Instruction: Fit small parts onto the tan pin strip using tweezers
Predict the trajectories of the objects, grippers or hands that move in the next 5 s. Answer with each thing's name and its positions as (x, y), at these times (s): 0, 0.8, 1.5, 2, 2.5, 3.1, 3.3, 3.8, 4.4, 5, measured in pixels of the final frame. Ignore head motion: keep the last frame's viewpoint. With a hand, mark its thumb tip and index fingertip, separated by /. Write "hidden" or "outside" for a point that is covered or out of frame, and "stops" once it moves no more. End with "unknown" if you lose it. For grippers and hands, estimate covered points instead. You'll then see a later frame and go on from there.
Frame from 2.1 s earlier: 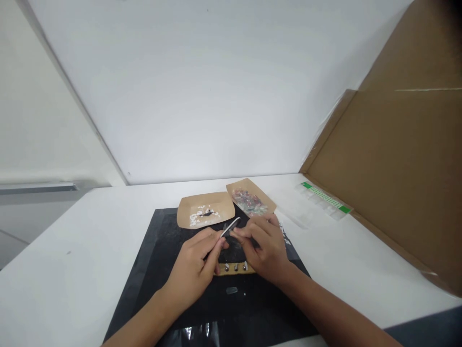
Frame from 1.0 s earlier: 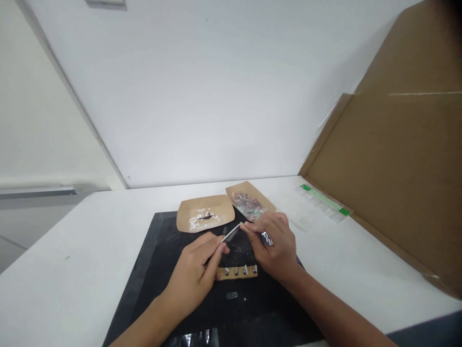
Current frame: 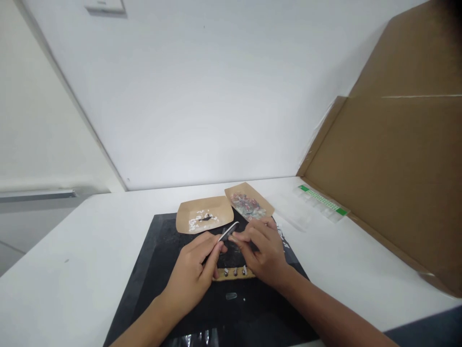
metal tweezers: (227, 232) (228, 232) (227, 232) (227, 232) (226, 232) (216, 228) (217, 228) (218, 230) (216, 228) (217, 239)
left hand: (220, 246)/(226, 254) (220, 248)/(229, 249) (220, 247)/(228, 250) (220, 247)/(228, 251) (220, 246)/(227, 251) (210, 236)/(214, 241) (211, 238)/(214, 243) (213, 240)/(219, 232) (210, 236)/(217, 229) (219, 243)/(223, 237)
right hand: (239, 233)/(240, 240) (244, 228)/(246, 235) (240, 233)/(241, 239) (242, 231)/(242, 238) (237, 234)/(238, 241) (244, 223)/(247, 228) (244, 222)/(247, 227) (244, 224)/(247, 225) (245, 224)/(246, 226) (237, 234)/(237, 234)

